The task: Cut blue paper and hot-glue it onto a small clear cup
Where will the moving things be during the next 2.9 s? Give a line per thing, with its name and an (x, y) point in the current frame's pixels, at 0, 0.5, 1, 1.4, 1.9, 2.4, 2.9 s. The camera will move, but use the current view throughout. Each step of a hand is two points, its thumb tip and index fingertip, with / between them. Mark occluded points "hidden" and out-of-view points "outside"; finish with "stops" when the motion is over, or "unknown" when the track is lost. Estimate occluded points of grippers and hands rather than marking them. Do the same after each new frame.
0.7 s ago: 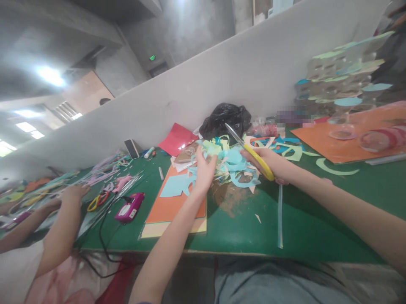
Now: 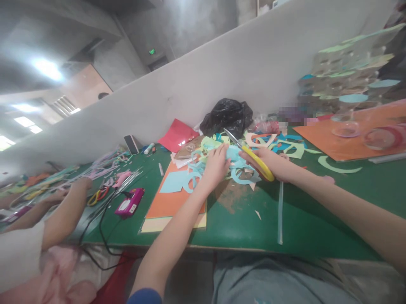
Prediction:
yellow and red handled scissors: (248, 153) (247, 152) (229, 163) (235, 173) stops
light blue paper cutout: (232, 155) (229, 153) (212, 148) (226, 156) (236, 154) (229, 148) (226, 153)
left hand: (228, 159)/(230, 146) (223, 152)/(228, 146) (206, 145)/(205, 139) (222, 151)/(224, 145) (244, 162)/(235, 148) (221, 149)/(220, 147) (226, 151)/(224, 149)
right hand: (234, 157)/(251, 166) (235, 155)/(252, 166) (232, 162)/(238, 169) (232, 159)/(231, 159) (237, 154)/(246, 160) (237, 150)/(249, 157) (236, 157)/(249, 161)

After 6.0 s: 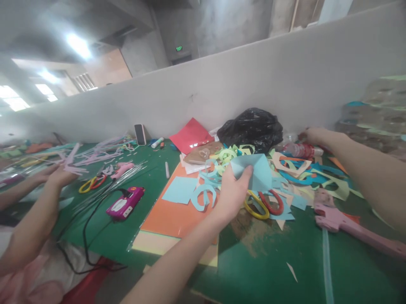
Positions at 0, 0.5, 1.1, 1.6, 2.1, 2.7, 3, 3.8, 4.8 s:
light blue paper cutout: (252, 171) (256, 172) (251, 167) (253, 171) (258, 175) (264, 180) (261, 181) (265, 180) (266, 183)
small clear plastic cup: (301, 139) (310, 127) (276, 171) (279, 187) (268, 177) (263, 179) (259, 180) stops
pink hot glue gun: (339, 220) (339, 220) (339, 220) (339, 220) (339, 220) (339, 220) (339, 220) (339, 220) (347, 189)
left hand: (253, 165)/(252, 162) (255, 168)/(256, 166) (255, 172)/(245, 156) (249, 175)/(243, 150) unknown
right hand: (296, 129)/(297, 131) (305, 128)/(312, 129) (272, 179)/(273, 164) (270, 187)/(274, 184) (273, 184)/(271, 185) (271, 186)/(267, 186) (273, 185)/(264, 184) (361, 228)/(355, 206) (327, 201)/(323, 214)

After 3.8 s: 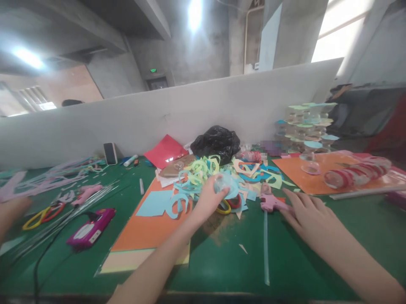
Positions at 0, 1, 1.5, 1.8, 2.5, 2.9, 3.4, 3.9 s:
pink hot glue gun: (274, 203) (274, 182) (270, 191) (270, 192) (269, 191) (269, 192) (269, 193) (274, 189)
right hand: (287, 208)/(283, 193) (262, 192)/(265, 203) (259, 201)/(266, 217) (259, 201)/(270, 221) (258, 202)/(277, 226) (259, 201)/(277, 226) (259, 201)/(278, 227) (262, 197)/(274, 218)

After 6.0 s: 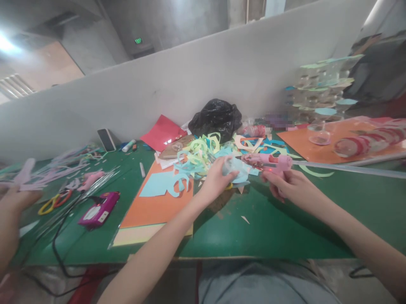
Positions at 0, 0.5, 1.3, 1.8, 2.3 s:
pink hot glue gun: (271, 163) (266, 168) (266, 169) (265, 169) (270, 168)
right hand: (261, 173)/(275, 196) (259, 179)/(269, 199) (257, 180)/(278, 203) (257, 180)/(278, 203) (261, 178)/(272, 199)

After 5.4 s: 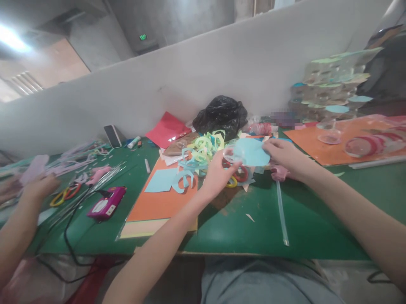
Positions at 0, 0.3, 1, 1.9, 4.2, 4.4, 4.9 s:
light blue paper cutout: (252, 153) (260, 145) (243, 158) (240, 158) (238, 152) (241, 153) (229, 151)
small clear plastic cup: (232, 157) (230, 159) (232, 168) hidden (236, 161) (233, 161) hidden
left hand: (239, 162)/(234, 152) (238, 163)/(233, 155) (243, 169)/(244, 166) (242, 172)/(240, 167) (241, 167)/(237, 156) (239, 166)/(237, 153) (236, 151)/(237, 147)
right hand: (260, 148)/(266, 153) (269, 135)/(273, 145) (248, 149)/(255, 159) (247, 155)/(242, 157) (237, 159)/(230, 147) (239, 161)/(235, 143) (237, 170)/(226, 152)

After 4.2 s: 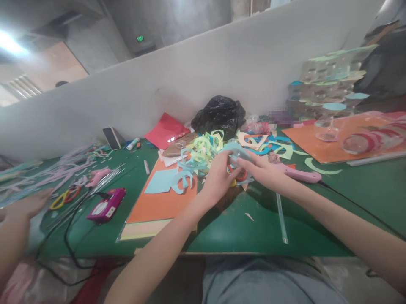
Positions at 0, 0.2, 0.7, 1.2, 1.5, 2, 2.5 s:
yellow and red handled scissors: (237, 179) (237, 179) (237, 179) (237, 179) (222, 173) (224, 169) (234, 145)
light blue paper cutout: (236, 152) (239, 153) (227, 151) (214, 147) (213, 147) (207, 144) (195, 142)
left hand: (240, 167)/(235, 156) (237, 166)/(236, 153) (234, 151)/(235, 146) (214, 148)/(211, 144) (213, 148)/(207, 142) (207, 144)/(199, 142) (193, 141)/(182, 141)
right hand: (235, 159)/(228, 147) (237, 160)/(233, 143) (236, 169)/(224, 152) (228, 173)/(234, 170) (228, 174)/(233, 170) (233, 170)/(234, 168) (235, 156)/(242, 162)

